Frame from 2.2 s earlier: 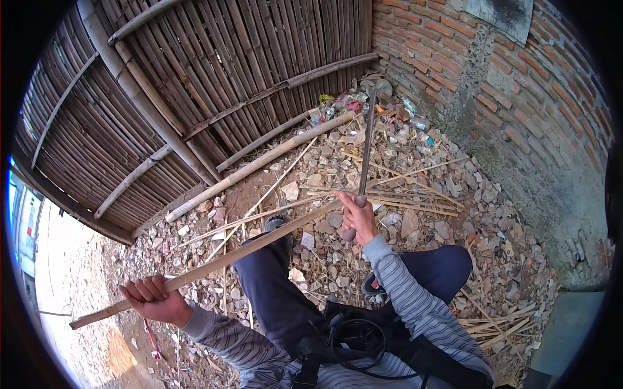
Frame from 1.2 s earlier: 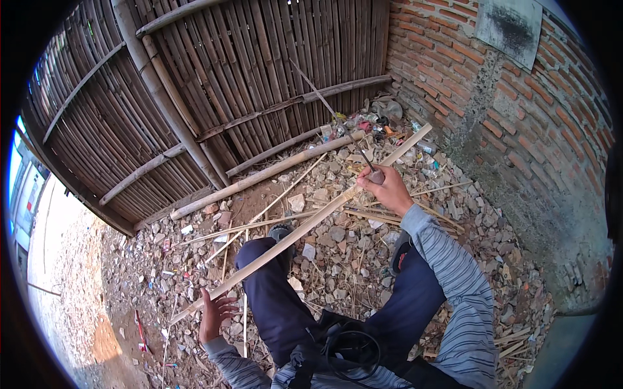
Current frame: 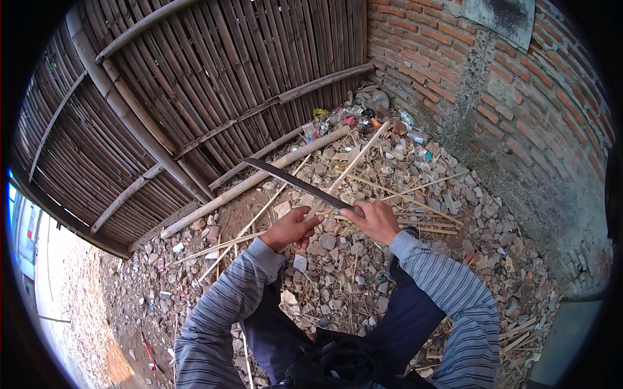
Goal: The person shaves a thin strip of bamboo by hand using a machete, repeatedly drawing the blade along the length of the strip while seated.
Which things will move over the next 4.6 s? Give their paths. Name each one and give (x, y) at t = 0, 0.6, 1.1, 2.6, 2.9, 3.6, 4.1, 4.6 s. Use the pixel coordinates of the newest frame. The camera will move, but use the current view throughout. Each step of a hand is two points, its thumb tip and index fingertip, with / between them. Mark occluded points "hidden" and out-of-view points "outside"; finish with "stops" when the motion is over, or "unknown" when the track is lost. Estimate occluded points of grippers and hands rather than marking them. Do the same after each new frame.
long dark machete: (310, 189) (305, 201) (295, 197) (321, 163) (302, 190) (326, 170) (337, 172) (359, 148)
flat pale bamboo strip: (317, 205) (336, 202) (333, 192) (332, 195) (333, 191) (330, 202) (330, 206) (333, 207)
left hand: (323, 218)/(316, 226) (339, 235)/(327, 231) (330, 225)/(324, 218) (325, 226)/(314, 229) (323, 228)/(311, 231) (317, 242)/(304, 243) (316, 245)/(303, 247) (318, 246)/(304, 248)
right hand: (344, 213)/(361, 219) (339, 222)/(356, 220) (332, 219)/(351, 212) (351, 191)/(366, 194) (344, 205)/(360, 202) (364, 191)/(375, 186) (375, 188)/(386, 184) (385, 176)/(395, 179)

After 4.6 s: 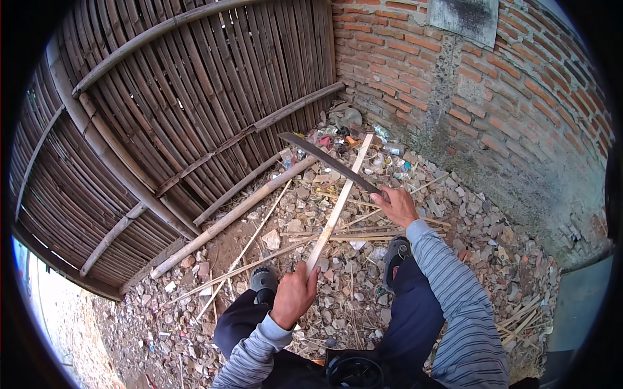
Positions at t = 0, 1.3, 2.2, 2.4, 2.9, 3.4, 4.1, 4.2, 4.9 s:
long dark machete: (343, 170) (410, 150) (310, 201) (291, 224) (294, 221) (303, 210) (305, 213) (339, 170) (351, 159)
flat pale bamboo strip: (327, 231) (327, 238) (328, 222) (328, 218) (331, 216) (329, 222) (328, 230) (331, 231) (335, 239)
left hand: (318, 271)/(305, 275) (323, 269)/(321, 276) (323, 249)/(320, 255) (322, 248)/(321, 254) (322, 250)/(321, 256) (323, 250)/(320, 254) (319, 265)/(315, 267) (321, 269)/(315, 270) (322, 281)/(314, 281)
right hand: (372, 194)/(381, 195) (410, 180)/(415, 194) (353, 226)/(356, 223) (347, 235)/(350, 232) (351, 232)/(353, 229) (355, 229)/(355, 223) (360, 219)/(359, 213) (371, 205)/(372, 199) (379, 198)/(382, 194)

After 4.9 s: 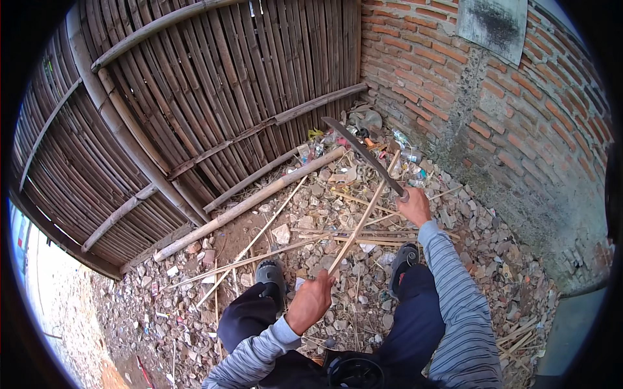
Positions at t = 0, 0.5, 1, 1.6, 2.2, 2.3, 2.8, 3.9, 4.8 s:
long dark machete: (372, 161) (364, 182) (317, 224) (440, 191) (340, 187) (327, 210) (315, 228) (333, 200) (349, 189)
flat pale bamboo strip: (350, 240) (353, 242) (345, 238) (346, 232) (345, 217) (347, 220) (338, 220) (344, 227) (349, 228)
left hand: (333, 281)/(326, 280) (332, 283)/(323, 284) (331, 274)/(324, 274) (329, 268)/(327, 273) (336, 246)/(339, 260) (340, 248)/(343, 259) (331, 250)/(323, 250) (335, 255)/(328, 255) (342, 258)/(333, 258)
right hand: (396, 203)/(399, 199) (397, 212)/(399, 204) (367, 238)/(367, 230) (429, 202)/(432, 214) (378, 219)/(390, 223) (367, 232)/(382, 230) (353, 247)/(375, 243) (362, 226)/(381, 237) (377, 220)/(393, 229)

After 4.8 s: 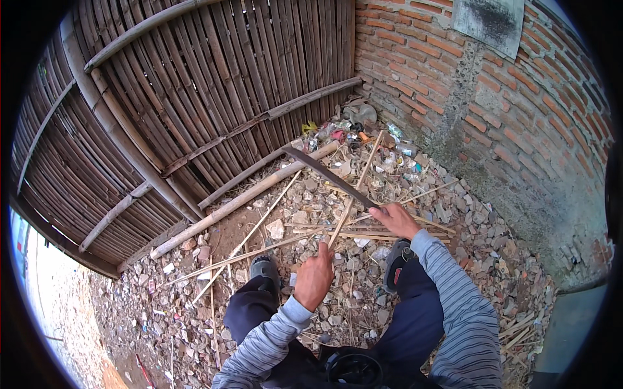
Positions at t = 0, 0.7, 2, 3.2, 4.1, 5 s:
long dark machete: (341, 184) (360, 167) (304, 214) (309, 237) (321, 261) (329, 274)
flat pale bamboo strip: (341, 223) (347, 226) (337, 214) (272, 285) (254, 292) (258, 307)
left hand: (333, 254)/(325, 253) (336, 257)/(328, 255) (338, 262)/(323, 261) (301, 275)/(294, 271) (306, 279)/(302, 281) (312, 290)/(308, 293)
right hand: (369, 215)/(386, 223) (385, 214)/(390, 215) (354, 242)/(355, 240) (333, 262)/(341, 267) (330, 297)/(335, 294) (330, 305)/(333, 305)

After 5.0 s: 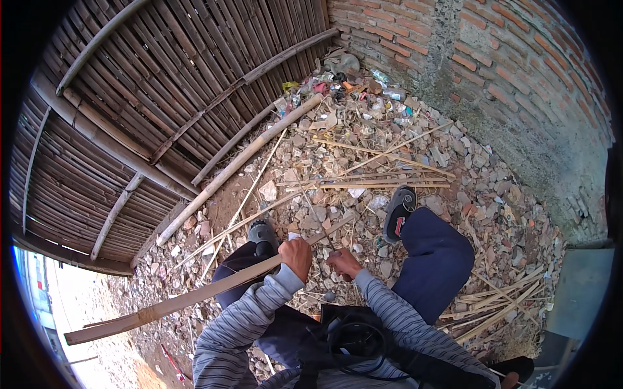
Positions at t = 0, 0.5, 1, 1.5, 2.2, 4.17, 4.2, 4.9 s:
long dark machete: (321, 229) (314, 221) (327, 230) (348, 226) (336, 219) (328, 224) (328, 222) (323, 217)
flat pale bamboo strip: (251, 272) (251, 271) (259, 273) (262, 262) (255, 241) (267, 254) (267, 253) (252, 244)
left hand: (302, 247)/(299, 252) (305, 244)/(300, 247) (307, 248)/(304, 251) (321, 239)/(319, 238) (313, 224)/(310, 220) (314, 228)/(311, 225) (314, 230)/(310, 225) (294, 221)/(292, 219)
right hand: (326, 261)/(329, 262) (329, 260)/(336, 263) (330, 260)/(335, 263) (344, 248)/(349, 254) (342, 238)/(338, 249) (338, 240)/(340, 256) (339, 240)/(341, 256) (335, 238)/(338, 253)

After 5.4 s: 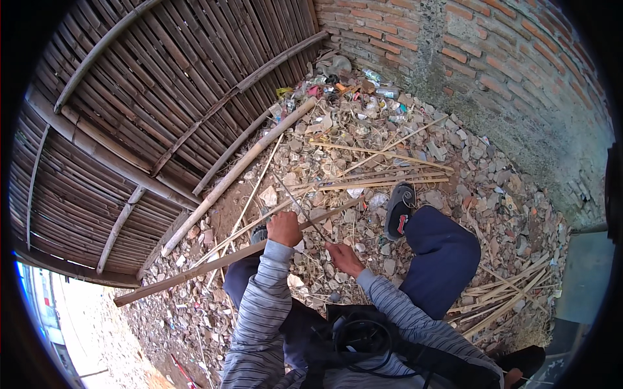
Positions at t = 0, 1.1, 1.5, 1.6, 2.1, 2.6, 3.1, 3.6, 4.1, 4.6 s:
long dark machete: (307, 217) (316, 209) (328, 207) (329, 208) (330, 208) (344, 210) (322, 210) (340, 213) (326, 209) (330, 209)
flat pale bamboo strip: (253, 249) (255, 245) (257, 249) (256, 248) (257, 248) (259, 247) (256, 250) (259, 255) (267, 254) (269, 254)
left hand: (293, 228)/(292, 224) (292, 224)/(292, 222) (294, 224)/(294, 223) (293, 224)/(293, 224) (293, 225)/(293, 224) (296, 226)/(297, 223) (294, 224)/(295, 222) (300, 232)/(297, 226) (306, 234)/(303, 230) (307, 234)/(305, 228)
right hand: (327, 244)/(335, 259) (329, 235)/(334, 249) (338, 233)/(343, 244) (338, 232)/(343, 245) (340, 232)/(345, 247) (347, 229)/(352, 245) (332, 242)/(336, 243) (342, 244)/(346, 247) (335, 247)/(340, 248) (335, 246)/(340, 247)

